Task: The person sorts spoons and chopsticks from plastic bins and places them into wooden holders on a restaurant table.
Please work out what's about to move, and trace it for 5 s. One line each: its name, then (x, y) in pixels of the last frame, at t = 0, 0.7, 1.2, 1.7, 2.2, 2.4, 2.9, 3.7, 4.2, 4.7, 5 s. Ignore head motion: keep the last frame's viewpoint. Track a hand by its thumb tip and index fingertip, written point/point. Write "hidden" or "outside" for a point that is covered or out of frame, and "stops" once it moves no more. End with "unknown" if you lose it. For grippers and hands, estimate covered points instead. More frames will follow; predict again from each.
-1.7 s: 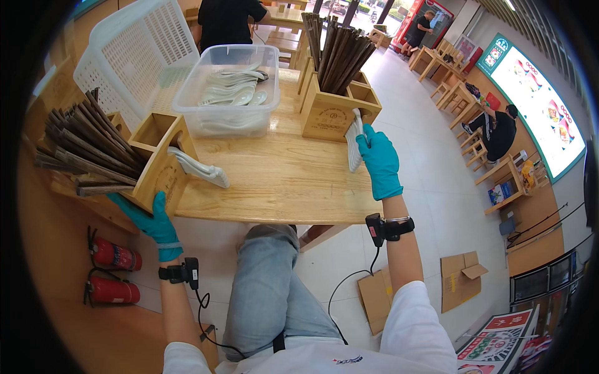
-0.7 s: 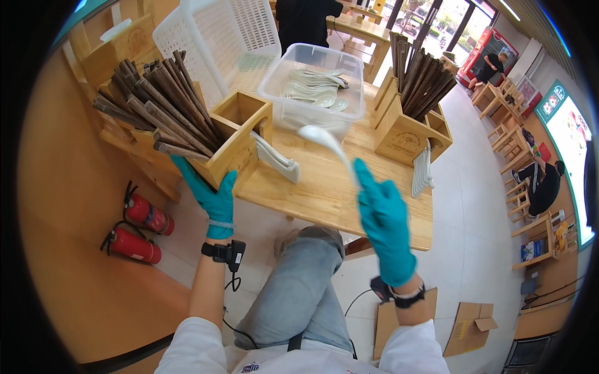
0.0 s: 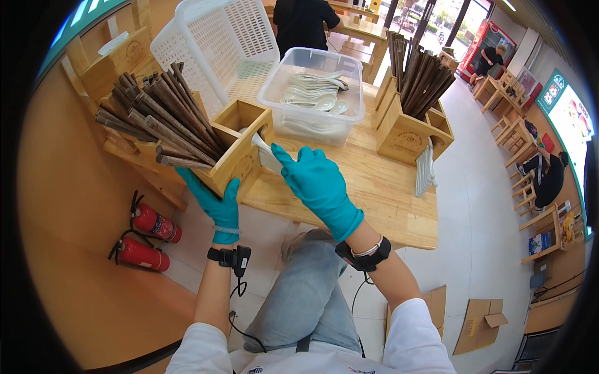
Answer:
wooden utensil holder with chopsticks: (231, 150) (238, 144) (227, 150) (229, 148) (230, 162) stops
left hand: (238, 178)/(182, 165) (263, 169)/(202, 162) (252, 173)/(193, 168) (248, 173)/(189, 167) (304, 220)/(265, 198) (309, 190)/(272, 166) (310, 188)/(287, 163) stops
right hand: (291, 172)/(282, 145) (267, 373)/(256, 358) outside/(270, 371) (345, 197)/(348, 198) (355, 196)/(355, 187) (362, 169)/(347, 165) (306, 160)/(301, 143) (305, 160)/(296, 147) (301, 161)/(294, 146) stops

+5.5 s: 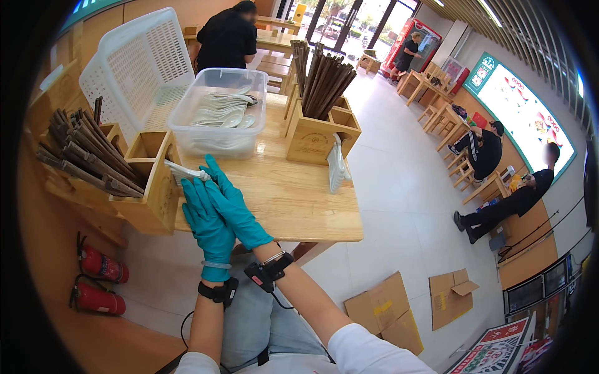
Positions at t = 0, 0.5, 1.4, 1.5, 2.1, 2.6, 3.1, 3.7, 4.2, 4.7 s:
left hand: (224, 200)/(197, 181) (221, 200)/(189, 185) (218, 201)/(188, 187) (214, 200)/(180, 186) (219, 197)/(193, 177) (221, 198)/(198, 173) (223, 199)/(194, 180) (213, 205)/(177, 179) (201, 204)/(166, 181) (201, 208)/(182, 183)
right hand: (208, 183)/(211, 158) (204, 187)/(211, 159) (215, 197)/(212, 159) (216, 201)/(212, 160) (202, 194)/(203, 163) (201, 194)/(203, 166) (205, 189)/(213, 158) (222, 192)/(218, 159) (236, 197)/(229, 167) (318, 135)/(325, 118)

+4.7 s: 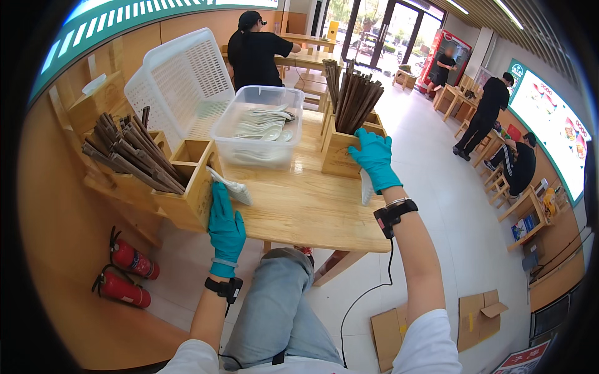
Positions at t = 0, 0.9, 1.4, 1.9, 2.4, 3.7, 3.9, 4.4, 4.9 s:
wooden utensil holder with chopsticks: (350, 145) (354, 158) (363, 180) (377, 178) (361, 168) (394, 188) (405, 184) (414, 166) (402, 139)
wooden utensil holder with chopsticks: (328, 114) (328, 114) (328, 114) (328, 114) (328, 114) (343, 132) (339, 138) (342, 141) (332, 152)
left hand: (237, 212)/(221, 187) (236, 213)/(223, 187) (252, 230)/(237, 203) (357, 180)/(341, 132) (347, 195)/(334, 164) (383, 115)/(382, 117) (358, 128)/(361, 114) (365, 124)/(359, 126) (345, 144)/(346, 146)
right hand: (350, 150)/(357, 133) (354, 167)/(362, 154) (365, 194)/(371, 181) (377, 198)/(377, 187) (379, 182)/(379, 152) (379, 214)/(388, 206) (388, 217)/(395, 207) (407, 195)/(409, 178) (396, 160)/(403, 151)

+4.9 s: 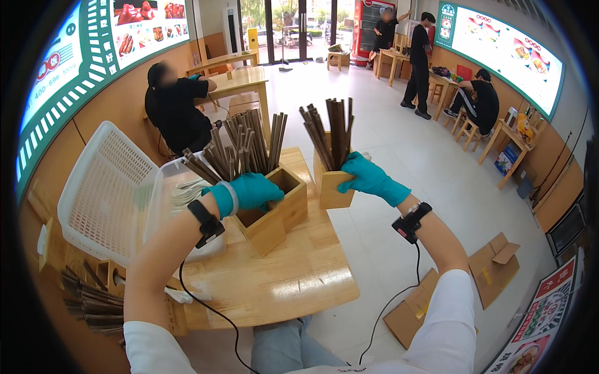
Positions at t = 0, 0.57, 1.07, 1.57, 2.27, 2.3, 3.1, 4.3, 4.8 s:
wooden utensil holder with chopsticks: (335, 173) (299, 158) (284, 164) (281, 163) (283, 164) (284, 164) (281, 150) stops
wooden utensil holder with chopsticks: (267, 210) (266, 208) (268, 222) (269, 226) (277, 246) (278, 246) (263, 249) (297, 227) (289, 237)
left hand: (274, 202)/(277, 201) (268, 206)/(273, 204) (263, 226)/(272, 225) (262, 232)/(273, 229) (276, 259)/(279, 255) (277, 259)/(279, 256) (266, 327)/(253, 305) (273, 310)/(245, 281) (283, 285)/(245, 258)
right hand: (339, 193)/(344, 177) (303, 171)/(304, 157) (289, 176)/(288, 161) (287, 175)/(286, 160) (290, 172)/(289, 157) (291, 172)/(290, 157) (295, 287)/(295, 262) (301, 210)/(297, 197) (290, 218)/(291, 207)

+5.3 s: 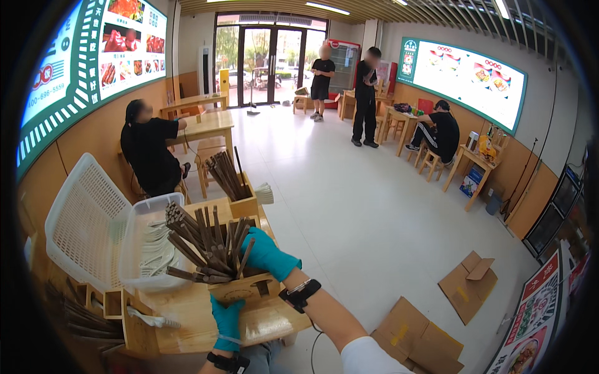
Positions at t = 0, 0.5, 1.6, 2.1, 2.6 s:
wooden utensil holder with chopsticks: (239, 279) (240, 274) (240, 273) (244, 274) (248, 271)
right hand: (243, 254)/(248, 254) (246, 247)/(241, 244) (245, 248)/(247, 246) (245, 249)/(249, 250) (249, 244)/(254, 245)

